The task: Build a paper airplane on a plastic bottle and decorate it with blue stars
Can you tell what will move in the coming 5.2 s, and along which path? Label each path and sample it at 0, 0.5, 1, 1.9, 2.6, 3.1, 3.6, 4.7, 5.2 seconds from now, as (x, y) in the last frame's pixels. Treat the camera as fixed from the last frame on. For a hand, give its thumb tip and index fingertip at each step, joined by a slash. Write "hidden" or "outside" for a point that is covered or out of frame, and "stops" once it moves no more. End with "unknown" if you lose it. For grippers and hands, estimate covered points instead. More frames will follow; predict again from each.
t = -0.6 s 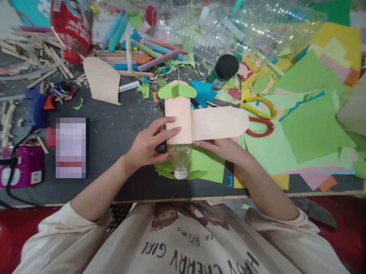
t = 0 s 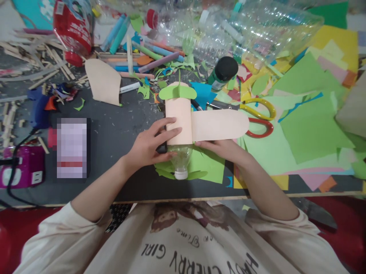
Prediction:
plastic bottle airplane with peach paper and green tail: (180, 129) (179, 126) (184, 122) stops
peach paper wing: (104, 81) (104, 81) (103, 79) (201, 127) (212, 131) (198, 149) (207, 138) (228, 120) (236, 119)
blue hot glue gun: (40, 108) (40, 108) (40, 108) (40, 108) (40, 108) (40, 108) (40, 108) (40, 108) (51, 85)
left hand: (176, 153)/(183, 131) (175, 151)/(182, 129) (143, 110)/(133, 96) (186, 173)/(191, 150) (175, 165)/(187, 138) (180, 142)/(172, 144) (186, 148)/(171, 154) (128, 112)/(136, 123) unknown
right hand: (192, 144)/(187, 127) (192, 141)/(184, 130) (193, 149)/(207, 159) (197, 150)/(192, 144) (210, 133)/(210, 126) (223, 144)/(202, 138) (190, 150)/(186, 140) (214, 123)/(219, 142) (215, 124)/(216, 141)

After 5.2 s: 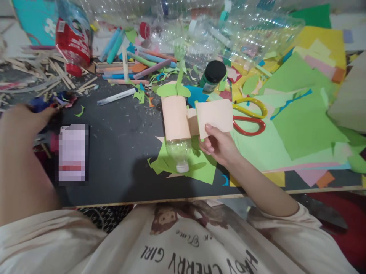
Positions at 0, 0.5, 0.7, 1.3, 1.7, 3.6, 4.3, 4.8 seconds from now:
peach paper wing: (215, 118) (216, 116) (213, 118) (210, 118) (210, 118) (206, 123) (204, 124) (204, 125)
blue hot glue gun: (52, 93) (62, 76) (131, 103) (146, 122) (148, 124) (142, 120) (137, 118) (134, 116)
right hand: (204, 124)/(208, 140) (205, 126)/(204, 138) (203, 125)/(200, 135) (199, 127)/(194, 142) (198, 128)/(193, 142) (193, 135)/(191, 152) (192, 136)/(191, 155) (191, 138)/(191, 157)

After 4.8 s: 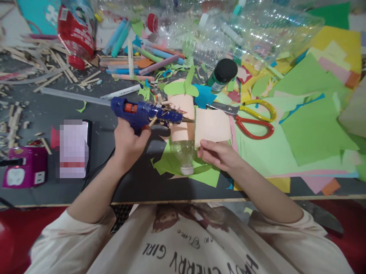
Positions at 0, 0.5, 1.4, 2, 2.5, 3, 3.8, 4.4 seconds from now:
peach paper wing: (213, 126) (211, 127) (210, 128) (213, 127) (216, 125) (218, 122) (167, 115) (128, 110)
blue hot glue gun: (139, 113) (135, 111) (130, 107) (127, 101) hidden hidden (51, 101) (51, 101)
left hand: (145, 127)/(135, 117) (144, 124)/(128, 114) (140, 122)/(125, 110) (136, 124)/(120, 102) unknown
right hand: (199, 140)/(198, 159) (199, 142)/(203, 162) (196, 144)/(207, 163) (200, 144)/(204, 163) (203, 141)/(205, 159) (204, 142)/(217, 154) (211, 134)/(219, 154) (201, 149)/(197, 148)

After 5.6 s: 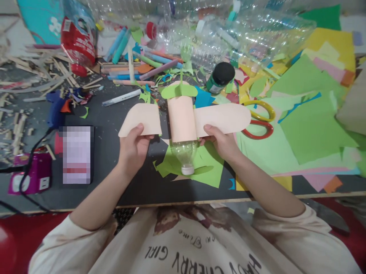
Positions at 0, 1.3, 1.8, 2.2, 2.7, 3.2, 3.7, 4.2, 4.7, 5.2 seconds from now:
plastic bottle airplane with peach paper and green tail: (182, 126) (181, 126) (182, 126) (182, 126) (182, 127) (181, 126) (181, 126) (181, 125) (181, 126) (176, 130)
peach paper wing: (142, 120) (147, 128) (148, 128) (149, 129) (149, 129) (149, 128) (150, 127) (151, 127) (150, 128) (147, 132)
left hand: (145, 123)/(139, 125) (157, 133)/(148, 130) (158, 134)/(153, 136) (157, 133)/(151, 137) (159, 134)/(152, 133) (158, 133)/(149, 133) (159, 133)/(152, 130) (160, 132)/(154, 129) (160, 132)/(153, 132) (166, 135)/(156, 151)
right hand: (202, 126)/(200, 130) (202, 127)/(205, 139) (202, 128)/(206, 139) (202, 127)/(206, 139) (203, 128)/(205, 139) (200, 129)/(206, 142) (195, 134)/(204, 143) (194, 135)/(204, 142) (194, 136)/(201, 140) (189, 141)/(199, 150)

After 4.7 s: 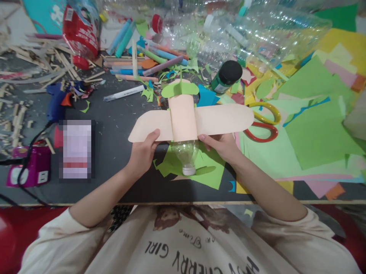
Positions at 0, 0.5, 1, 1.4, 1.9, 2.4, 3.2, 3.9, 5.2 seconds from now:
plastic bottle airplane with peach paper and green tail: (184, 125) (179, 129) (180, 128) (180, 129) (179, 129) (180, 128) (182, 126) (166, 111) (170, 103)
peach paper wing: (152, 126) (149, 129) (148, 128) (149, 128) (148, 128) (148, 128) (148, 128) (163, 142) (172, 136)
green paper sheet: (202, 164) (202, 164) (202, 164) (202, 164) (202, 164) (202, 164) (202, 164) (202, 164) (194, 159)
left hand: (162, 130)/(154, 130) (167, 133)/(157, 150) (168, 132)/(159, 147) (167, 132)/(161, 148) (166, 133)/(161, 145) (167, 133)/(161, 146) (149, 127)/(155, 139) (164, 138)/(173, 134) (180, 150)/(182, 124)
right hand: (196, 136)/(203, 140) (191, 141)/(201, 150) (191, 141)/(200, 150) (190, 141)/(201, 151) (191, 141)/(200, 148) (192, 141)/(201, 150) (204, 126)/(205, 138) (173, 78)/(182, 87) (189, 139)/(199, 133)

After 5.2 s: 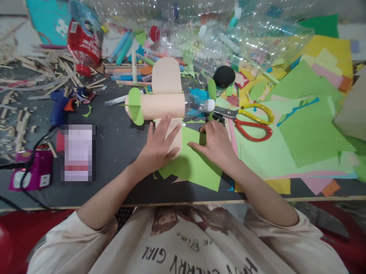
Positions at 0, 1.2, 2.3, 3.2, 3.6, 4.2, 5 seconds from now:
green paper sheet: (193, 160) (192, 166) (180, 152) (182, 164) (186, 167) (185, 168) (189, 167)
left hand: (180, 151)/(180, 126) (179, 150)/(179, 126) (166, 132)/(164, 125) (163, 140)/(175, 140) (166, 144)/(179, 147) (169, 141)/(177, 144) (172, 139)/(174, 138)
right hand: (188, 140)/(198, 134) (192, 145)/(199, 142) (199, 134)/(199, 129) (198, 137)/(193, 135) (193, 145)/(187, 143) (178, 139)/(182, 145) (179, 144)/(188, 144)

